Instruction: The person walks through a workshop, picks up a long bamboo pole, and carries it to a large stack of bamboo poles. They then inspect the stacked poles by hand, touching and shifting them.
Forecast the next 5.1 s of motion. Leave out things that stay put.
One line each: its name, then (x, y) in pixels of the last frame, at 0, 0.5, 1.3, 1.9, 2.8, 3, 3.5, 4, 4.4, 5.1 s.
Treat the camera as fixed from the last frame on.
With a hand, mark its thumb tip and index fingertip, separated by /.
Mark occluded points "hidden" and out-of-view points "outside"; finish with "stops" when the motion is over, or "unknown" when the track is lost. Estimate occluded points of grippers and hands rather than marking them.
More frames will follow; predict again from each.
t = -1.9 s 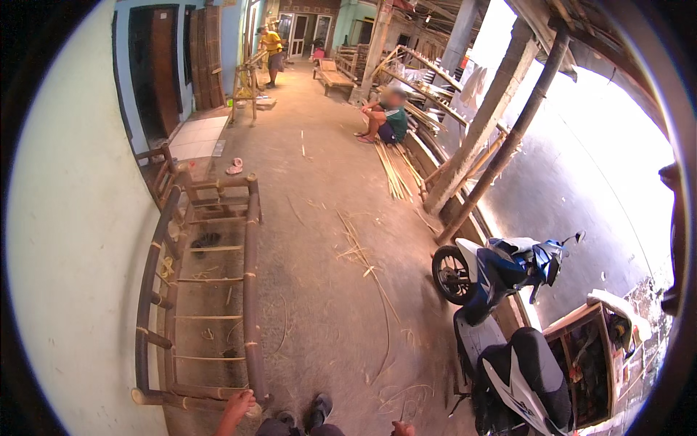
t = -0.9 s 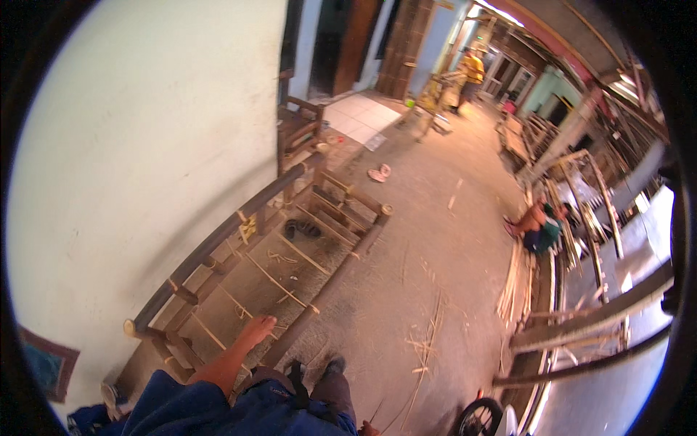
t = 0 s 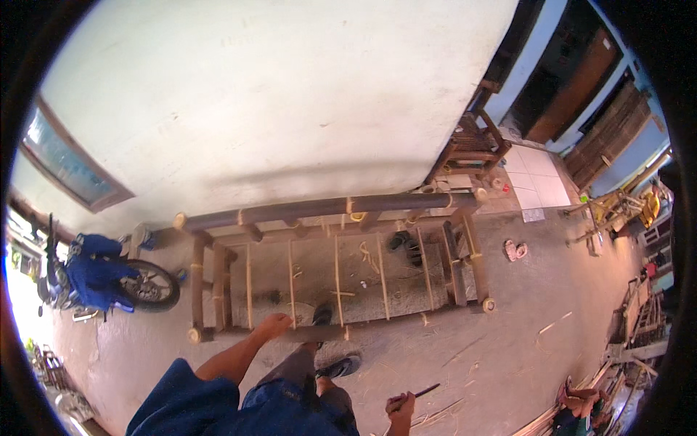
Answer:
bamboo bench frame: (332, 267) (344, 270) (357, 261) (358, 261) (361, 262) (360, 262) (332, 250) (350, 251) (348, 249) (338, 241)
long knife with wooden handle: (416, 396) (386, 354) (389, 338) (385, 336) (383, 341) (381, 340) (371, 334) (358, 336) (357, 333) (350, 321)
left hand: (289, 319)/(287, 323) (317, 214)/(312, 204) (308, 191)/(301, 194) (309, 192)/(302, 196) (301, 190)/(293, 196) (294, 185)/(287, 192) (294, 185)/(284, 193) (277, 178)/(263, 186) (259, 167)/(254, 177) (250, 164)/(245, 176)
right hand: (412, 391)/(404, 399) (382, 349)/(374, 351) (385, 330)/(378, 328) (381, 331)/(375, 332) (382, 335)/(373, 331) (380, 334)/(372, 330) (375, 331)/(368, 326) (353, 331)/(346, 326) (351, 327)/(345, 324) (340, 312)/(334, 313)

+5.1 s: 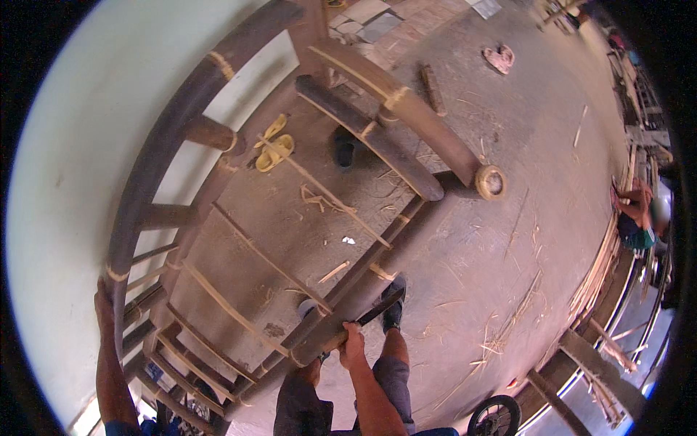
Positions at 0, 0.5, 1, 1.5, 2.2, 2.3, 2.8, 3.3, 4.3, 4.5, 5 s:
bamboo bench frame: (261, 234) (269, 227) (271, 239) (257, 230) (257, 230) (257, 230) (279, 236) (289, 235) stops
long knife with wooden handle: (365, 318) (375, 312) (378, 323) (469, 332) (522, 241) (532, 208) (435, 91) (400, 50) (353, 50) (375, 34) (414, 87)
beige clog: hidden hidden hidden (331, 44) (331, 44) (331, 44) (331, 44) (331, 44) (328, 24) (343, 5) outside
beige clog: hidden hidden hidden (364, 54) (364, 54) (364, 54) (364, 54) (382, 23) (392, 18) stops
left hand: (101, 278)/(114, 289) (103, 271)/(113, 276) (109, 272)/(108, 271) (389, 350)/(378, 344) (318, 33)/(282, 31) outside (316, 2)/(295, 11) outside/(307, 4) outside stops
right hand: (345, 322)/(339, 322) (358, 313)/(353, 314) (366, 326)/(356, 325) (456, 350)/(450, 351) (519, 260)/(515, 267) (530, 224)/(526, 237) (446, 101)/(456, 112) (392, 52)/(396, 59) (360, 53)/(366, 59) (373, 43)/(376, 48) (414, 88)/(419, 96)

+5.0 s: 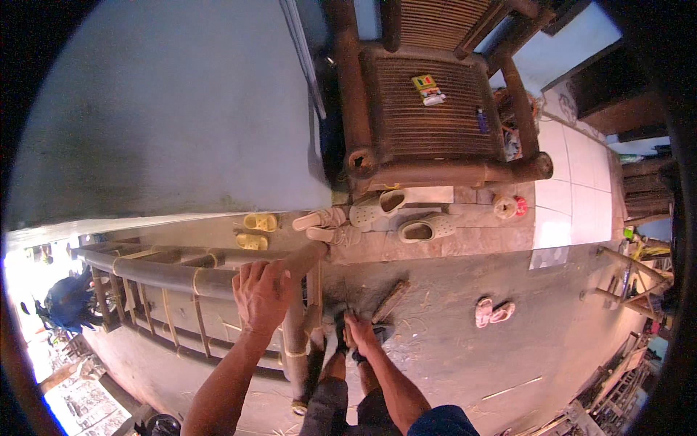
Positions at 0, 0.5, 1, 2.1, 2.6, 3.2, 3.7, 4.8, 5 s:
bamboo bench frame: (207, 307) (207, 307) (207, 307) (207, 307) (205, 316) (212, 302) (194, 259) stops
long knife with wooden handle: (348, 313) (408, 332) (392, 320) (405, 308) (410, 304) (397, 299) (404, 331) (440, 368) (412, 391)
pair of pale pink strap sandals: (327, 226) (327, 226) (328, 227) (391, 235) stops
left hand: (285, 276)/(280, 265) (354, 289)/(352, 276) (332, 225)/(323, 228) (366, 259)/(349, 249) (312, 287)/(298, 284) (311, 265)/(299, 262) (344, 361)/(341, 356) (279, 413)/(282, 407) (282, 422)/(286, 418)
right hand: (344, 316)/(344, 321) (410, 341)/(405, 348) (395, 334)/(391, 336) (406, 323)/(403, 328) (413, 321)/(407, 324) (402, 319)/(399, 322) (411, 340)/(409, 347) (437, 383)/(441, 389) (414, 396)/(420, 404)

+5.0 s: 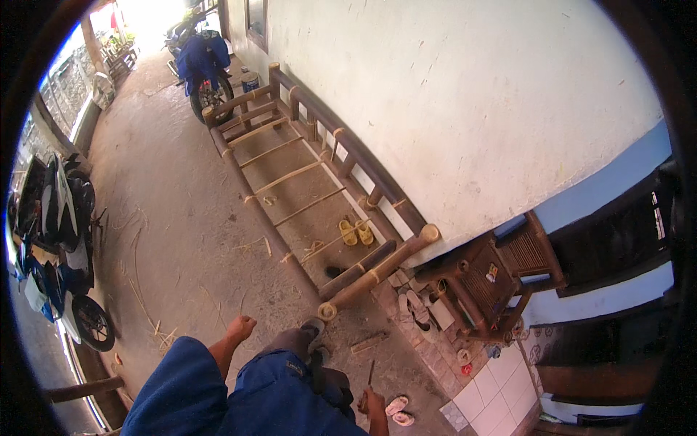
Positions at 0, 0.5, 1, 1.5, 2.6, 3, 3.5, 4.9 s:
long knife with wooden handle: (369, 383) (348, 379) (318, 358) (311, 319) (303, 263) (270, 193) (197, 145) (235, 204)
left hand: (254, 322)/(252, 324) (240, 331)/(240, 334) (193, 245)/(192, 249) (244, 193)/(245, 195) (160, 221)/(162, 229) (157, 253)/(160, 260) (142, 224)/(145, 235) (153, 162)/(154, 166)
right hand: (367, 387)/(363, 397) (340, 384)/(336, 388) (313, 356)/(306, 357) (307, 320)/(301, 315) (298, 269)/(290, 274) (264, 199)/(268, 206) (194, 151)/(198, 157) (220, 209)/(222, 219)

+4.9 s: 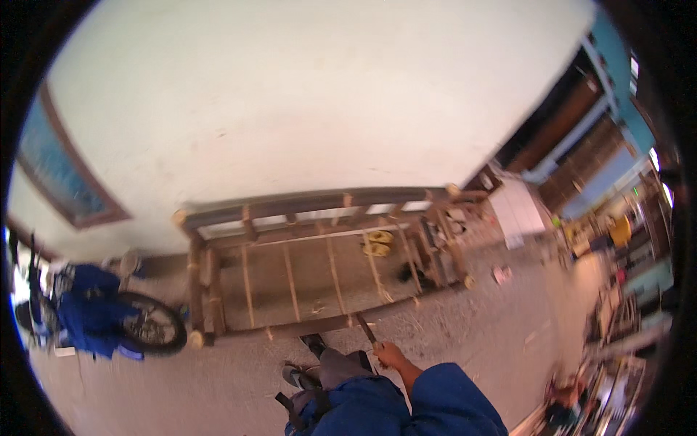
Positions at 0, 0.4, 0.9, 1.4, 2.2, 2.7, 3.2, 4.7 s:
long knife with wooden handle: (369, 335) (400, 402) (440, 389) (433, 398) (420, 313) (388, 296) (385, 296) hidden
left hand: (245, 434)/(248, 433) (229, 343)/(234, 349) (362, 326)/(357, 334) (362, 320)/(354, 315) (403, 315)/(405, 317) (379, 298)/(383, 300) (380, 309)/(379, 314) (496, 334)/(496, 330)
right hand: (372, 351)/(379, 351) (388, 413)/(391, 413) (424, 400)/(427, 397) (424, 402)/(422, 404) (447, 332)/(450, 316) (431, 383)/(431, 383) (437, 350)/(430, 355) (445, 413)/(441, 413)

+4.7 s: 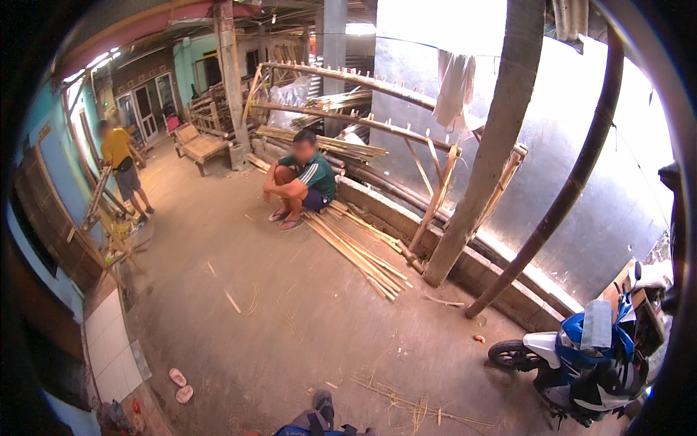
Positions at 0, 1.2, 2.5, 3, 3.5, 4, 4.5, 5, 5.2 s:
left hand: outside/(255, 435) (338, 280)/(337, 287) (489, 185)/(476, 162) (473, 219)/(468, 205) (318, 328)/(318, 332) (325, 332)/(329, 339) (269, 319)/(277, 318) (237, 318)/(240, 324) (211, 305)/(215, 308)
right hand: outside (436, 311)/(435, 317) (469, 318)/(464, 321) (479, 301)/(476, 304) (437, 300)/(435, 303) (403, 263)/(404, 268) (331, 242)/(333, 246) (296, 252)/(299, 255) (285, 246)/(288, 249)

